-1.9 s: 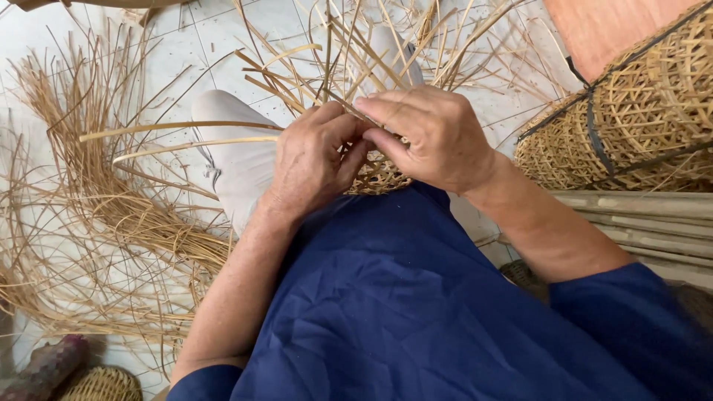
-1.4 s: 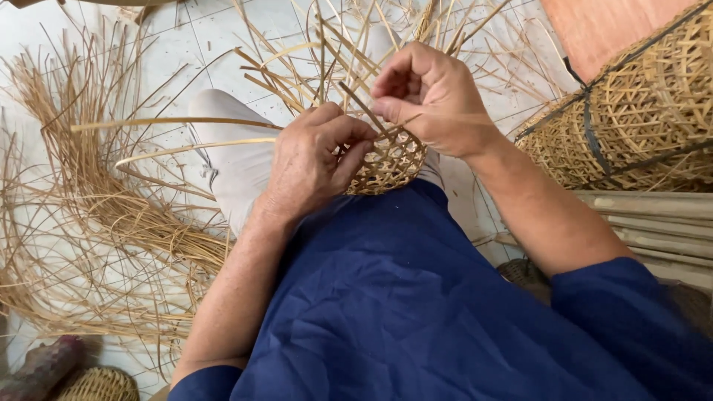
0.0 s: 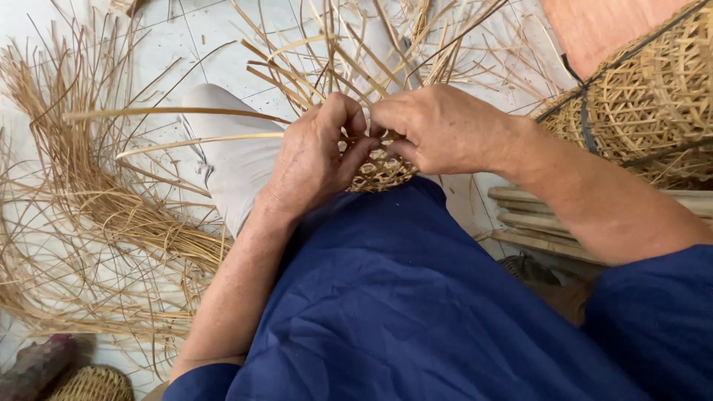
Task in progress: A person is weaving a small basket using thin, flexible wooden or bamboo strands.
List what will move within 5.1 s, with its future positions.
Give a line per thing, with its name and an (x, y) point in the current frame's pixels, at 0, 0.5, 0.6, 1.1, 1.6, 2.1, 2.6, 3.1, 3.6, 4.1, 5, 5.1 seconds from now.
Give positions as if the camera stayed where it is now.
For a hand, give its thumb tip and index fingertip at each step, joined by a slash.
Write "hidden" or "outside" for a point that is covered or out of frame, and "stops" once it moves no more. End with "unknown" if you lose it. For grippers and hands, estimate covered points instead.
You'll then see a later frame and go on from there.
small partly woven bamboo basket: (374, 158) (372, 155) (373, 154) (366, 141) (377, 150) (368, 150) (363, 149) (363, 150) (367, 145) (357, 140) (364, 147) (363, 148)
left hand: (376, 144)/(358, 126) (368, 134)/(350, 129) (370, 133)/(351, 126) (316, 166)/(315, 141) (384, 125)/(379, 99) (352, 113)/(322, 113) (351, 71)/(320, 56) (331, 102)/(311, 120) (345, 101)/(307, 90) (259, 83)/(275, 127) (328, 110)/(312, 88) (341, 105)/(319, 97)
right hand: (387, 150)/(389, 135) (371, 140)/(381, 142) (369, 136)/(377, 138) (365, 123)/(366, 128) (370, 127)/(395, 127) (357, 132)/(356, 132) (358, 137)/(362, 136) (360, 136)/(362, 142) (366, 131)/(360, 135) (363, 130)/(358, 134) (364, 135)/(364, 137) (368, 137)/(368, 140)

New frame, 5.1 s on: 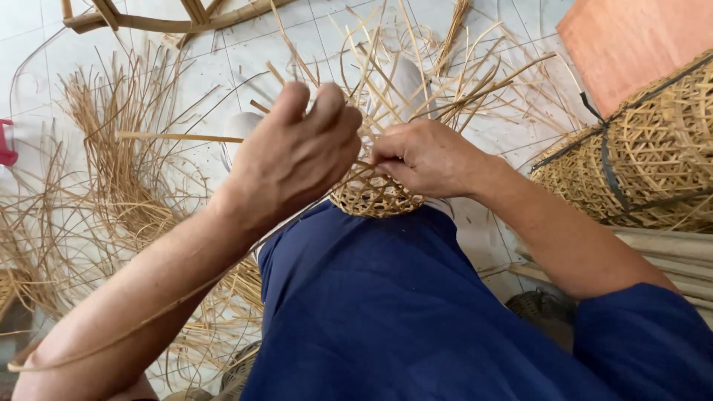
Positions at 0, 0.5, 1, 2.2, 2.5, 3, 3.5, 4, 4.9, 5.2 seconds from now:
left hand: (353, 140)/(333, 131) (307, 180)/(319, 155) (323, 243)/(311, 243) (355, 156)/(366, 141) (367, 160)/(370, 151) (367, 159)/(363, 170) (370, 166)/(378, 156) (362, 164)/(375, 148) (381, 162)/(390, 147) (386, 167)/(383, 166)
right hand: (379, 167)/(379, 170) (384, 165)/(375, 169) (387, 156)/(386, 172) (384, 171)/(395, 162) (381, 175)/(394, 166) (378, 173)/(389, 169) (380, 162)/(386, 168) (393, 156)/(380, 143) (390, 175)/(404, 141) (390, 158)/(394, 138)

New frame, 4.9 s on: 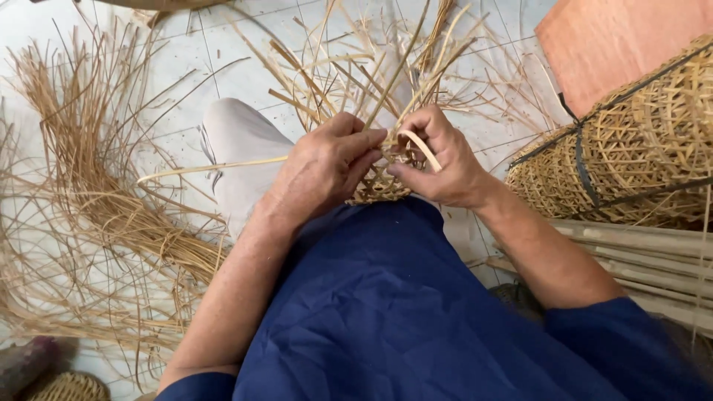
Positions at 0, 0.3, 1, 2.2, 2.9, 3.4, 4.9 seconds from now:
small partly woven bamboo basket: (381, 169) (386, 171) (379, 170) (384, 174) (381, 174) (383, 175) (337, 193)
left hand: (380, 152)/(389, 138) (384, 158)/(382, 157) (374, 158)/(382, 145) (384, 162)/(386, 150) (385, 171)/(377, 141) (379, 173)/(374, 147) (311, 195)/(318, 160)
right hand: (387, 167)/(402, 133) (389, 149)/(393, 129) (394, 143)/(380, 119) (398, 134)/(387, 133) (388, 177)/(397, 166) (388, 154)/(393, 165) (441, 207)/(431, 211)

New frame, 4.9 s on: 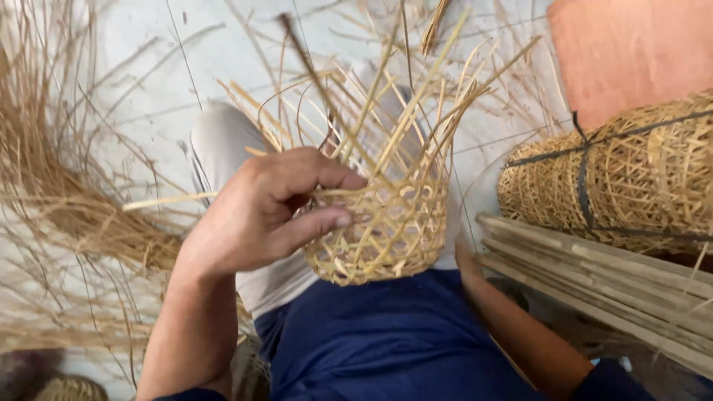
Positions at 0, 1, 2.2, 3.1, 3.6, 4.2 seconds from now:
small partly woven bamboo basket: (377, 221) (372, 192) (343, 205) (335, 202) stops
left hand: (352, 221)/(360, 184) (368, 214)/(370, 188) (348, 197)/(351, 182) (330, 194)/(323, 161) (327, 204)/(314, 201) (295, 138)/(289, 149)
right hand: (456, 216)/(445, 218) (458, 210)/(455, 204) (362, 187)/(342, 158) (342, 202)/(338, 178) (343, 166)/(352, 185) (335, 183)/(340, 191)

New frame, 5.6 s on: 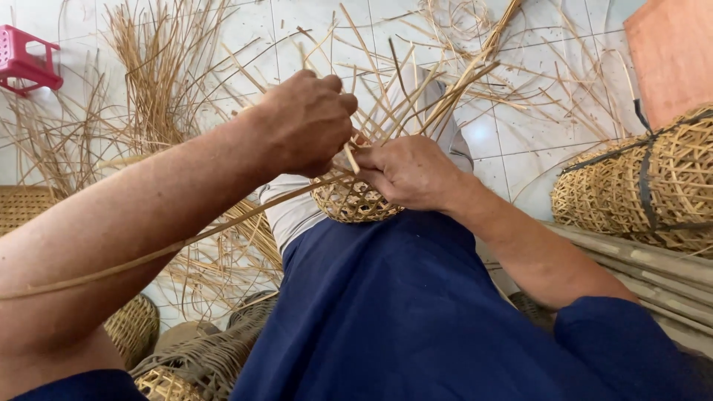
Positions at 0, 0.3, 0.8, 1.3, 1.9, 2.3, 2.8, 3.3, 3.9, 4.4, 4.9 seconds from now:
small partly woven bamboo basket: (356, 185) (354, 184) (360, 177) (369, 185) (369, 180) (375, 182) (391, 183) stops
left hand: (333, 155)/(332, 135) (311, 153)/(315, 150) (333, 137)/(333, 123) (332, 148)/(369, 110) (347, 241)/(348, 230) (343, 107)/(333, 122) (379, 180)/(380, 163) (388, 169)/(384, 158) (388, 166)/(391, 166) (389, 165)/(387, 165) (388, 171)/(389, 168)
right hand: (359, 176)/(361, 172) (358, 174)/(347, 168) (366, 165)/(364, 160) (374, 174)/(374, 172) (379, 159)/(385, 174) (391, 175)/(379, 173) (399, 169)/(405, 181) (401, 167)/(404, 181) (409, 164)/(410, 177) (396, 189)/(401, 167) (394, 193)/(400, 172)

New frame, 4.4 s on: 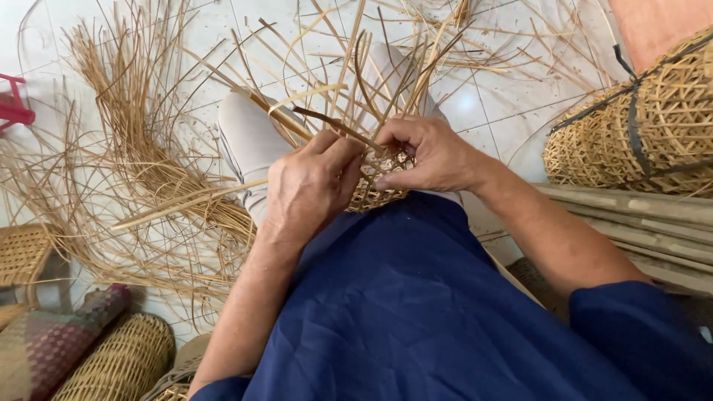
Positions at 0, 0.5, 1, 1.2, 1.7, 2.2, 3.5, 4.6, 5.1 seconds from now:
right hand: (375, 179)/(377, 156) (374, 183)/(377, 160) (396, 153)/(370, 139) (411, 147)/(385, 133) (374, 153)/(365, 140) (358, 143)/(350, 129) (376, 143)/(379, 131) (388, 142)/(368, 148) (389, 174)/(379, 154)

